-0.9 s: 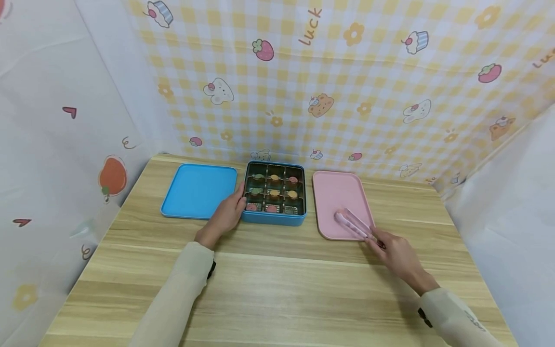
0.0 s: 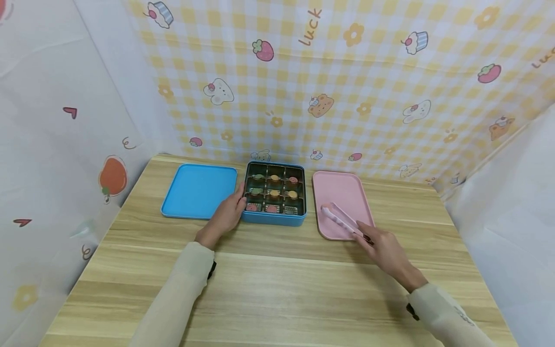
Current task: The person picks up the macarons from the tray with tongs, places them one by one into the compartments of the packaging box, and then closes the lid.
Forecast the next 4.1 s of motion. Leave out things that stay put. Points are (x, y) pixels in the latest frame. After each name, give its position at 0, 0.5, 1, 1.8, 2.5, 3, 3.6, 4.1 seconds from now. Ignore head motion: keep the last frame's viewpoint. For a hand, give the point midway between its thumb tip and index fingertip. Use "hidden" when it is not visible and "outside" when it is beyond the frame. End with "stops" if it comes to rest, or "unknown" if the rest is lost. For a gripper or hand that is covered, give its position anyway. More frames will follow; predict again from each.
pink tongs: (343, 221) (338, 217) (331, 215) (319, 213) (314, 214) (313, 214) (313, 214) (321, 211)
pink macaron: (327, 207) (321, 204) (315, 202) (301, 202) (296, 204) (296, 204) (289, 209) (289, 209)
right hand: (354, 232) (348, 227) (340, 225) (328, 223) (324, 224) (323, 224) (323, 224) (330, 221)

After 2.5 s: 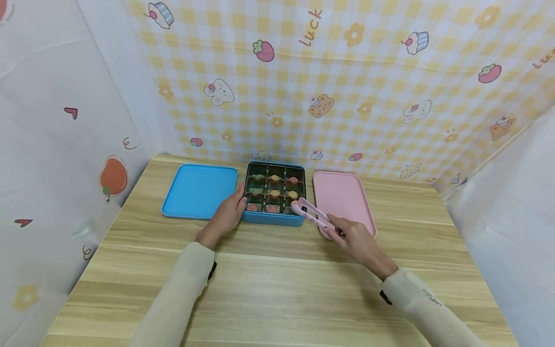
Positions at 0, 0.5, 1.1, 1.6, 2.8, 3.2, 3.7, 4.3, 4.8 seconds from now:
pink tongs: (314, 215) (313, 214) (313, 215) (321, 212) (339, 206) stops
right hand: (324, 224) (324, 224) (324, 224) (330, 221) (345, 218) (343, 219) (342, 223) (344, 215) (325, 198)

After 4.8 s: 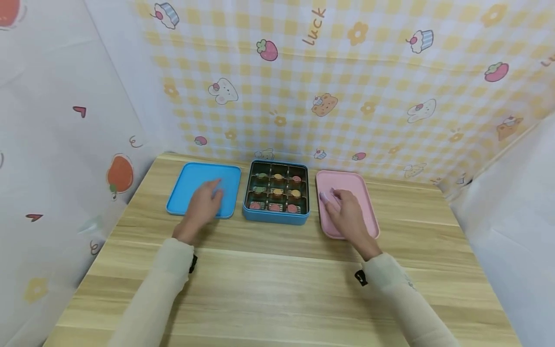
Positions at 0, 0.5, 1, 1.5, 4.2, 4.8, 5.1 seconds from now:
blue square box lid: (205, 190) (205, 190) (206, 189) (206, 189) (216, 185) (232, 182) (237, 181)
left hand: (216, 184) (185, 185) (168, 188) (165, 191) (170, 187) (189, 185) (196, 185)
right hand: (328, 197) (278, 198) (231, 207) (220, 205) (240, 198) (259, 195) (265, 195)

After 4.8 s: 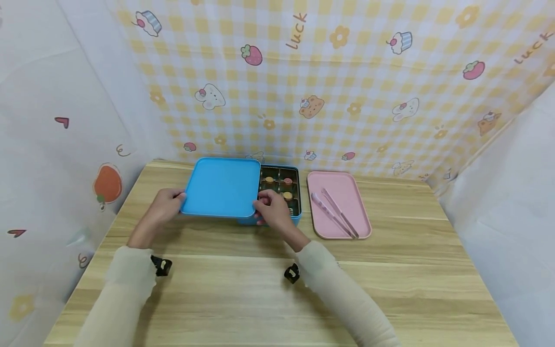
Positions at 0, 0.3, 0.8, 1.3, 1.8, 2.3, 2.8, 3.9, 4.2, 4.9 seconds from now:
blue square box lid: (222, 187) (227, 186) (236, 185) (249, 184) (259, 180) (265, 173) (268, 168) (265, 189) (266, 188) (270, 183)
left hand: (179, 192) (187, 191) (197, 191) (210, 190) (221, 187) (224, 186) (224, 181) (229, 167) (228, 169) (235, 168)
right hand: (250, 199) (256, 198) (266, 199) (279, 198) (288, 197) (295, 189) (301, 185) (296, 181) stops

